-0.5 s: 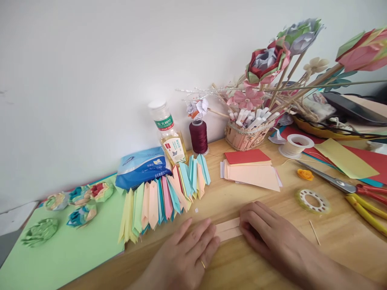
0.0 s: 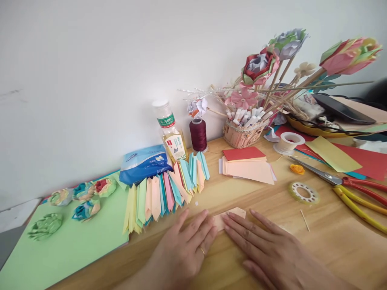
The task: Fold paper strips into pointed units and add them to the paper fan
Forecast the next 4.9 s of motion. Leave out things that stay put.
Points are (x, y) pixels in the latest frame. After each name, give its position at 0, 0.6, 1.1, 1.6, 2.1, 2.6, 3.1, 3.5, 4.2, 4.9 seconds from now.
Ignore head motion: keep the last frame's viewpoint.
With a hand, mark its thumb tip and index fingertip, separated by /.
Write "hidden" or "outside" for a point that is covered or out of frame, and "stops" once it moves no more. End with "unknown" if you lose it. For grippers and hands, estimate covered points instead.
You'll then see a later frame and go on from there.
peach paper strip: (223, 220) (226, 229) (229, 266) (226, 256) (225, 252) (230, 250) (220, 251) (223, 256) (216, 221) (173, 188)
left hand: (206, 244)/(216, 229) (197, 253)/(205, 250) (219, 288)/outside (219, 263)/(222, 275) (215, 261)/(218, 263) (214, 264)/(232, 267) (219, 269)/(219, 261) (220, 282)/(215, 269) (195, 239)/(200, 246) (204, 253)/(205, 256)
right hand: (242, 259)/(220, 231) (257, 255)/(232, 235) outside/(240, 285) (240, 263)/(242, 273) (235, 245)/(238, 253) (246, 234)/(254, 240) (231, 271)/(233, 272) (239, 271)/(231, 277) (238, 227)/(230, 204) (169, 196)/(176, 194)

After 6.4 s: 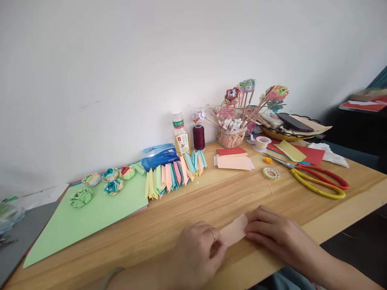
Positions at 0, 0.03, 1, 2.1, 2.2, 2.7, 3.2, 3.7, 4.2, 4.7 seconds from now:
peach paper strip: (233, 231) (233, 232) (232, 231) (233, 236) (235, 234) (233, 234) (230, 232) (218, 204) (209, 204) (197, 205)
left hand: (220, 242)/(220, 250) (219, 242)/(219, 250) (211, 238)/(216, 246) (218, 245)/(221, 255) (225, 249)/(232, 251) (244, 289)/(237, 262) outside/(230, 256) (212, 221)/(219, 210) (205, 197)/(204, 197) (202, 191)/(203, 198)
right hand: (247, 230)/(247, 238) (247, 230)/(248, 238) (244, 219)/(249, 218) (245, 220)/(250, 222) (245, 221)/(250, 221) (246, 217)/(249, 222) (246, 213)/(248, 220) (224, 208)/(223, 215) (209, 192)/(209, 198) (198, 180)/(202, 188)

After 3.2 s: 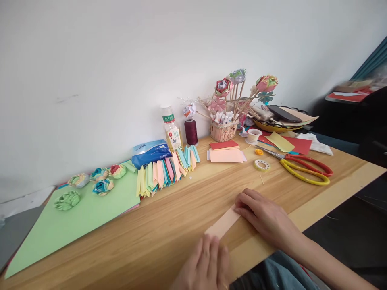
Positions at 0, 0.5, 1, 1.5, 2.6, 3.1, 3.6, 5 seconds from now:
peach paper strip: (223, 224) (210, 198) (200, 197) (189, 199) (202, 176) (208, 180) (211, 187) (219, 196)
left hand: (237, 278)/(223, 247) (204, 214)/(212, 203) (196, 192)/(195, 191) (192, 185)/(195, 193) (186, 184)/(184, 183) (189, 185)/(186, 187) (191, 191)/(191, 194) (206, 209)/(219, 204)
right hand: (238, 204)/(240, 211) (216, 201)/(216, 207) (200, 186)/(200, 192) (188, 174)/(192, 182) (217, 166)/(224, 175) (224, 173)/(230, 181) (225, 180)/(231, 185) (238, 193)/(223, 195)

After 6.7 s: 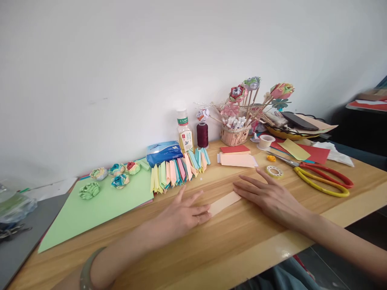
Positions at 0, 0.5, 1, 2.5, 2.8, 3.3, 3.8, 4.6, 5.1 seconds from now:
peach paper strip: (223, 203) (220, 206) (222, 198) (224, 207) (222, 208) (224, 211) (224, 209) (222, 202) (221, 203)
left hand: (198, 222)/(214, 217) (195, 219)/(214, 216) (186, 205)/(205, 217) (220, 244)/(234, 233) (218, 242)/(224, 233) (219, 242)/(233, 236) (209, 225)/(216, 220) (206, 219)/(214, 213) (208, 221)/(211, 217)
right hand: (248, 196)/(233, 190) (234, 202)/(223, 200) (238, 201)/(228, 196) (235, 217)/(224, 205) (235, 216)/(228, 214) (230, 226)/(225, 217) (230, 224)/(228, 209) (229, 215)/(225, 212) (225, 216)/(226, 221)

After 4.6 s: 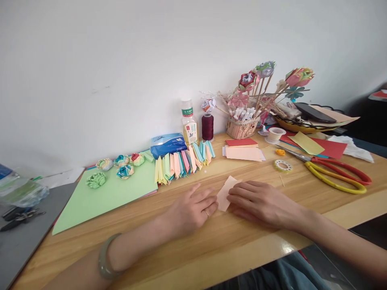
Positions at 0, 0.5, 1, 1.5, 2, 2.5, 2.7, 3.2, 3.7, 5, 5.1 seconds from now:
peach paper strip: (227, 194) (226, 196) (227, 197) (227, 196) (227, 196) (231, 198) (229, 206) (227, 225) (231, 223) stops
left hand: (210, 210)/(218, 205) (212, 212)/(215, 209) (212, 213)/(217, 209) (212, 208)/(213, 208) (216, 213)/(221, 209) (216, 213)/(218, 209) (214, 211)/(214, 208) (209, 210)/(217, 208) (204, 209)/(218, 203) (200, 206)/(219, 202) (200, 206)/(218, 202)
right hand: (234, 208)/(229, 204) (230, 208)/(230, 213) (227, 206)/(231, 215) (230, 203)/(231, 211) (230, 207)/(228, 210) (239, 220)/(226, 215) (236, 231)/(223, 224) (227, 207)/(225, 211) (226, 196)/(225, 200) (227, 201)/(223, 205) (227, 201)/(223, 205)

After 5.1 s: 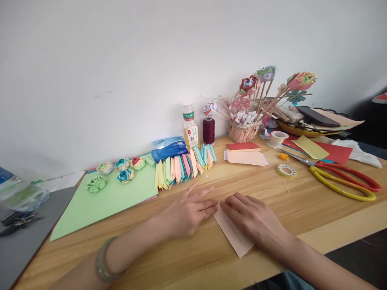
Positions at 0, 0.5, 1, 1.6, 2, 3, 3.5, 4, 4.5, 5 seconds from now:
peach paper strip: (235, 230) (235, 231) (230, 203) (224, 203) (224, 202) (230, 218) (229, 226) stops
left hand: (201, 213)/(220, 209) (202, 213)/(219, 210) (213, 222)/(225, 217) (215, 224)/(220, 221) (216, 224)/(224, 218) (216, 222)/(222, 216) (207, 216)/(218, 211) (204, 216)/(218, 209) stops
right hand: (230, 208)/(225, 212) (251, 217)/(241, 220) (238, 223)/(232, 226) (231, 212)/(232, 219) (232, 211)/(234, 219) (230, 214)/(226, 218) (225, 200)/(222, 202) (226, 201)/(222, 205) (227, 208)/(220, 209) (227, 209)/(222, 209)

